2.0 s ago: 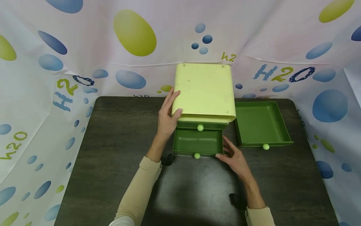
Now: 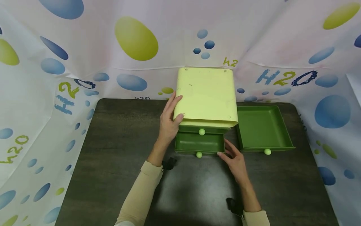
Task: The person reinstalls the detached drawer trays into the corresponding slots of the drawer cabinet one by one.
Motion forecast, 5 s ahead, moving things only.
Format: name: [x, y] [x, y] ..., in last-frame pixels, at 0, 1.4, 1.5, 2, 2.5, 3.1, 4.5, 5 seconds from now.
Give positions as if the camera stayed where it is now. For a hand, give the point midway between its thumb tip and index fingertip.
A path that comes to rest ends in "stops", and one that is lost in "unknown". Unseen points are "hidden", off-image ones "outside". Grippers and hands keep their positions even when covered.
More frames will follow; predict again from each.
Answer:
right hand: [223, 147] [224, 146] [224, 145] [224, 145] [224, 143] [224, 142] [224, 139] [223, 137]

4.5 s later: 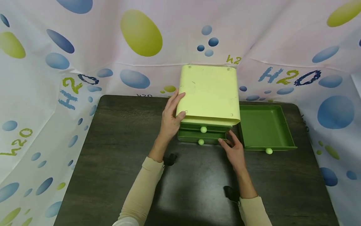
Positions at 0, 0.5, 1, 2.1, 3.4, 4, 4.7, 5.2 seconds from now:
right hand: [226, 136] [226, 134] [220, 134] [218, 135] [217, 133] [218, 134] [226, 134] [232, 136]

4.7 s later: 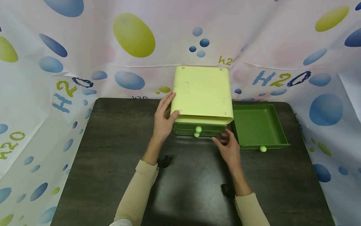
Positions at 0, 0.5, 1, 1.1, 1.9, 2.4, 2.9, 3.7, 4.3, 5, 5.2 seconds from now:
green drawer tray with knob: [258, 126] [258, 126] [258, 126] [258, 126] [258, 126] [258, 126] [258, 126] [258, 127] [260, 128] [258, 135] [258, 136]
right hand: [220, 134] [227, 136] [231, 140] [232, 140] [242, 142] [245, 143] [245, 145] [244, 146] [244, 149] [242, 154] [241, 155]

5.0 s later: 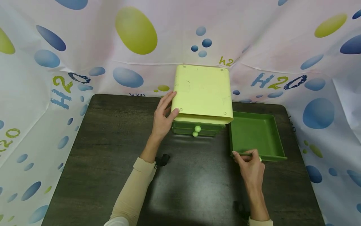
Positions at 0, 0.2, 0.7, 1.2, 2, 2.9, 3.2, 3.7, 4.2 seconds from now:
green drawer tray with knob: [256, 136] [256, 137] [256, 143] [258, 148] [258, 157] [258, 163] [257, 164] [247, 163] [237, 163]
right hand: [239, 154] [239, 155] [238, 163] [238, 169] [235, 181] [234, 190] [231, 194] [220, 196] [209, 197]

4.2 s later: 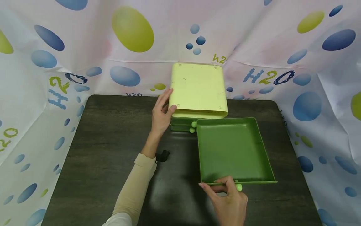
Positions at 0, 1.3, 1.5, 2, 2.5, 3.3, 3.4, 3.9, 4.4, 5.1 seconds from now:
green drawer tray with knob: [232, 151] [211, 148] [208, 147] [202, 146] [203, 142] [201, 136] [201, 135] [200, 130] [199, 128] [198, 123]
right hand: [208, 186] [186, 186] [183, 184] [176, 182] [175, 178] [173, 166] [173, 165] [174, 157] [174, 153] [176, 144]

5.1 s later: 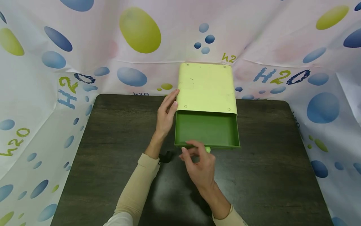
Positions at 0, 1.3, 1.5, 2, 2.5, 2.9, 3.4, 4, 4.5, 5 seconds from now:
green drawer tray with knob: [206, 125] [206, 119] [206, 118] [207, 117] stops
left hand: [177, 98] [177, 97] [176, 96] [180, 100] [181, 102] stops
right hand: [183, 147] [185, 138] [185, 137] [187, 131] [196, 125] [203, 125] [204, 121] [203, 119] [203, 116] [204, 115]

